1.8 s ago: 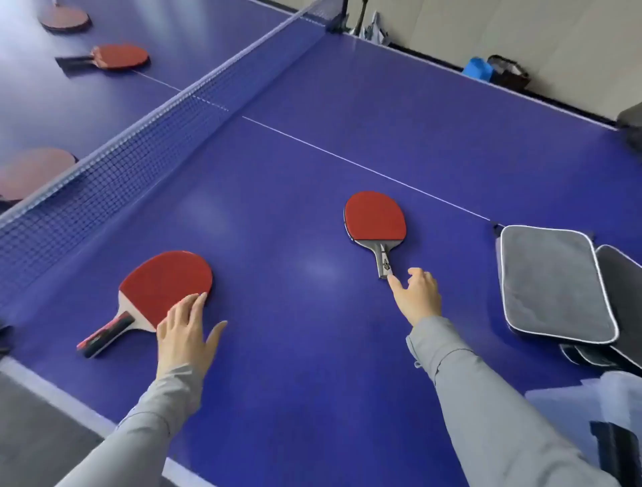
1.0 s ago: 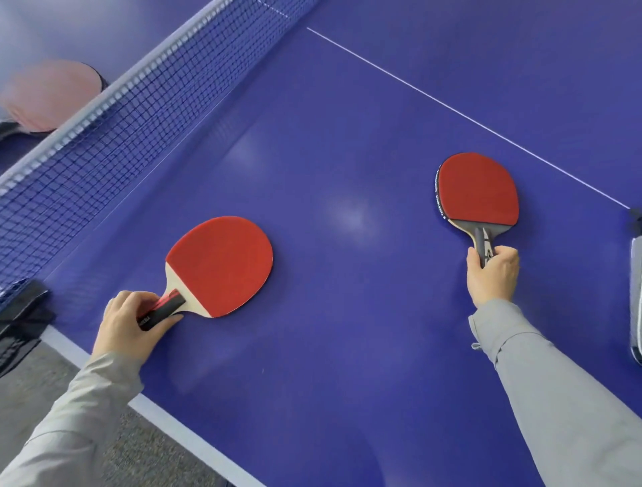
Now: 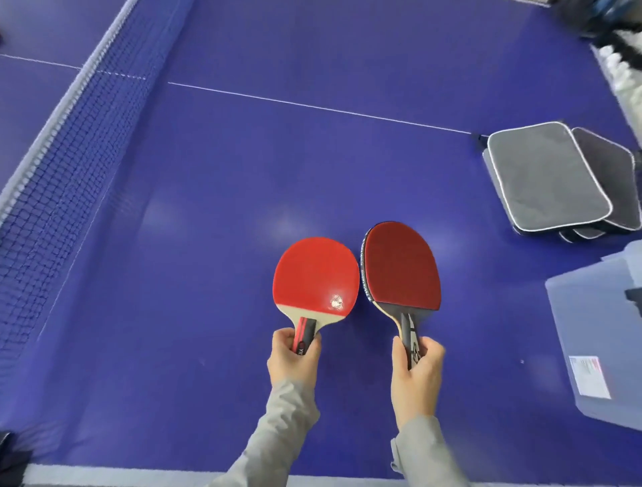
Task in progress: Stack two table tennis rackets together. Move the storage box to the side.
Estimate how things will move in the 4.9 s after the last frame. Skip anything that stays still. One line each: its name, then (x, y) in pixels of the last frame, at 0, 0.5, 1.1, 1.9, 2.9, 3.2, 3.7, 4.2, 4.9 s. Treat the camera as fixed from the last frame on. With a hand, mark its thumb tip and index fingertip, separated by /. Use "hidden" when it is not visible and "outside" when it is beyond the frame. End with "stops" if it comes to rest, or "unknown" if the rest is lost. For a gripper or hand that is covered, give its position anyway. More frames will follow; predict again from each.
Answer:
red racket with red-and-black handle: (315, 287) (343, 297) (349, 296) (352, 297) (117, 317) (112, 318) (114, 321) (103, 338) (103, 338)
red racket with gray-and-black handle: (401, 276) (374, 289) (364, 292) (366, 292) (128, 313) (122, 316) (120, 319) (106, 337) (106, 337)
left hand: (317, 333)/(304, 336) (343, 374)/(344, 345) (339, 361)/(346, 345) (366, 353)/(350, 347) (113, 389)/(116, 378) (103, 390)/(101, 381) (103, 396)/(89, 385) (208, 373)/(177, 333) (580, 479)/(485, 341)
right hand: (398, 338)/(412, 341) (367, 347)/(381, 347) (348, 357)/(361, 346) (383, 374)/(398, 355) (355, 381)/(377, 343) (355, 380)/(376, 342) (357, 381)/(377, 342) (367, 377)/(390, 337) (614, 456)/outside

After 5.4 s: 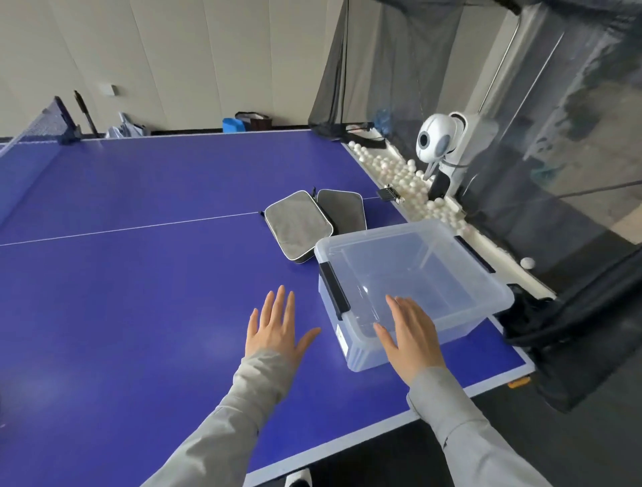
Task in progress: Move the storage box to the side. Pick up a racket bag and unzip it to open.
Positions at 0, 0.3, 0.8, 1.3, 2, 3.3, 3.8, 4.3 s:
gray racket bag with white piping: (298, 225) (298, 225) (298, 225) (300, 224) (312, 182) (40, 348) (35, 338) (35, 352)
left hand: (315, 331)/(288, 286) (330, 267)/(302, 249) (335, 235)/(322, 246) (330, 236)/(321, 247) (306, 232)/(309, 246) (21, 339)/(6, 311) outside outside
right hand: (377, 324)/(388, 299) (377, 274)/(384, 256) (348, 221)/(353, 214) (313, 219)/(328, 219) (329, 180)/(338, 176) (82, 262)/(82, 272) (65, 271)/(68, 267) (112, 264)/(108, 266)

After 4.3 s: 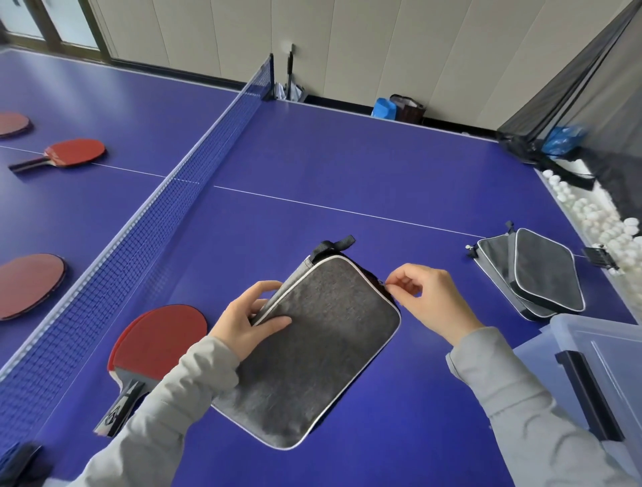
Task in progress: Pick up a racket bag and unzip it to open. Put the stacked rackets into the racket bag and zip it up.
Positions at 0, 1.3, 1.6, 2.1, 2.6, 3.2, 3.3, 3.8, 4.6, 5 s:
gray racket bag with white piping: (309, 350) (304, 294) (310, 301) (350, 344) (367, 354) (342, 370) (337, 371) (324, 381) stops
left hand: (292, 320)/(288, 291) (271, 289)/(244, 299) (277, 296)/(249, 300) (312, 326)/(288, 326) (385, 371)/(377, 349) (255, 386)/(256, 355) (248, 390)/(248, 360) (248, 393)/(231, 362) (140, 406)/(107, 398) (137, 406)/(115, 411)
right hand: (390, 287)/(388, 288) (335, 384)/(332, 391) (357, 377)/(356, 387) (408, 346)/(380, 349) (375, 393)/(375, 368) (436, 413)/(432, 386) (433, 421)/(426, 394) (411, 436)/(417, 392) (391, 439)/(404, 398) (390, 437)/(403, 397)

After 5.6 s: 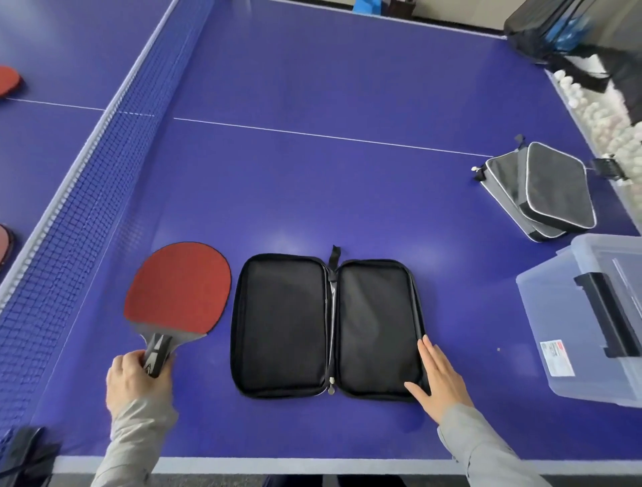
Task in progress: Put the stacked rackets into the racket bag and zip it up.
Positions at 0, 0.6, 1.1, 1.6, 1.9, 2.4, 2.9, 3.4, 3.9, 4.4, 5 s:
red racket with red-and-black handle: (176, 300) (374, 307) (381, 309) (380, 309) (380, 309) (383, 311) (383, 311) hidden hidden hidden hidden
red racket with gray-and-black handle: (177, 296) (375, 303) (382, 306) (380, 306) (381, 306) (384, 308) (384, 308) hidden hidden hidden hidden
gray racket bag with white piping: (330, 327) (330, 327) (330, 327) (330, 327) (330, 327) (330, 327) (333, 327) (375, 320) (372, 325) (373, 326) (388, 325)
left hand: (170, 358)/(151, 364) (369, 353)/(349, 352) (387, 353)/(368, 358) (388, 353)/(370, 362) (391, 354)/(368, 360) (250, 375)/(215, 388) (279, 392)/(267, 361) (430, 410)/(436, 365) (350, 309)/(324, 303) (377, 312)/(360, 312) (398, 313)/(369, 299)
right hand: (405, 375)/(424, 333) (418, 375)/(428, 334) (426, 367)/(428, 351) (423, 368)/(425, 349) (422, 369)/(425, 346) (427, 383)/(428, 339) (428, 381)/(428, 338) (430, 318)/(430, 344) (422, 335)/(427, 336) (428, 337)/(424, 325) (460, 342)/(468, 330)

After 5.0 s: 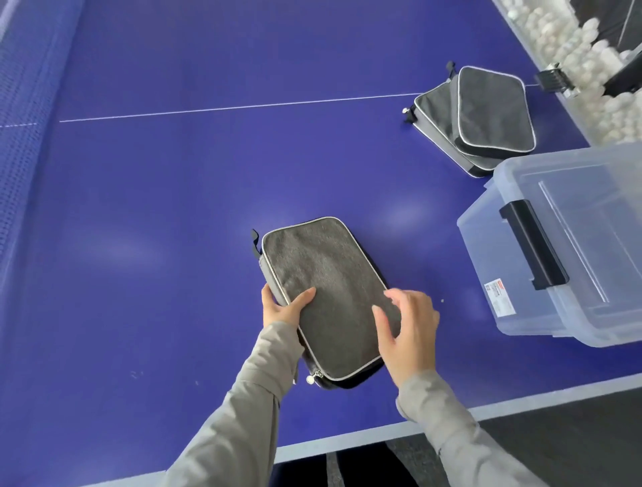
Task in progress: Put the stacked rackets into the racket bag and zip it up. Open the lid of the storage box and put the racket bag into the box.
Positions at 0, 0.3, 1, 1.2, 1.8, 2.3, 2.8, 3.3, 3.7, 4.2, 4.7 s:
gray racket bag with white piping: (328, 298) (316, 273) (294, 274) (307, 280) (304, 295) (258, 348) (130, 370) (38, 386) (55, 373) (62, 373) (63, 355)
left hand: (315, 288)/(286, 279) (301, 270)/(266, 286) (279, 277)/(247, 289) (287, 284)/(257, 284) (281, 326)/(244, 286) (233, 385)/(204, 310) (103, 380)/(100, 299) outside (4, 371)/outside (14, 373)/outside (32, 373)/outside
right hand: (378, 306)/(385, 292) (331, 361)/(353, 354) (397, 316)/(403, 325) (415, 283)/(417, 284) (387, 264)/(391, 265) (331, 242)/(333, 240) (104, 278)/(91, 282) (191, 345)/(217, 299) (222, 369)/(245, 316) (223, 378)/(246, 321) (234, 373)/(255, 319)

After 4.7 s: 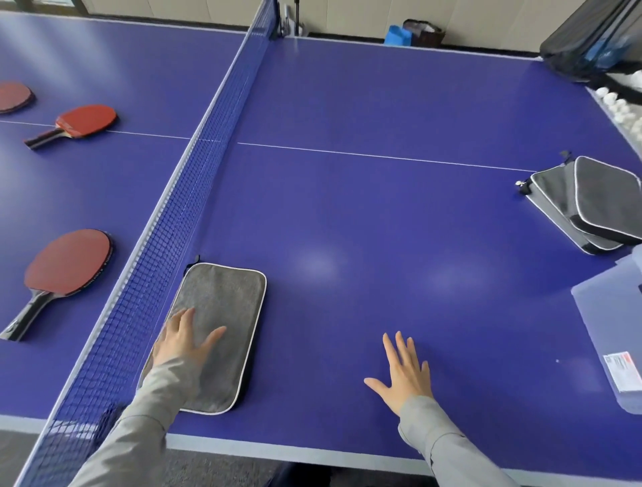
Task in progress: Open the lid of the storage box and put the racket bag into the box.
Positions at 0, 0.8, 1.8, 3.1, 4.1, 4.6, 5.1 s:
left hand: (222, 328)/(190, 308) outside/(594, 357) outside/(641, 294) outside outside outside outside/(603, 229)
right hand: (365, 375)/(387, 332) outside outside outside outside outside outside

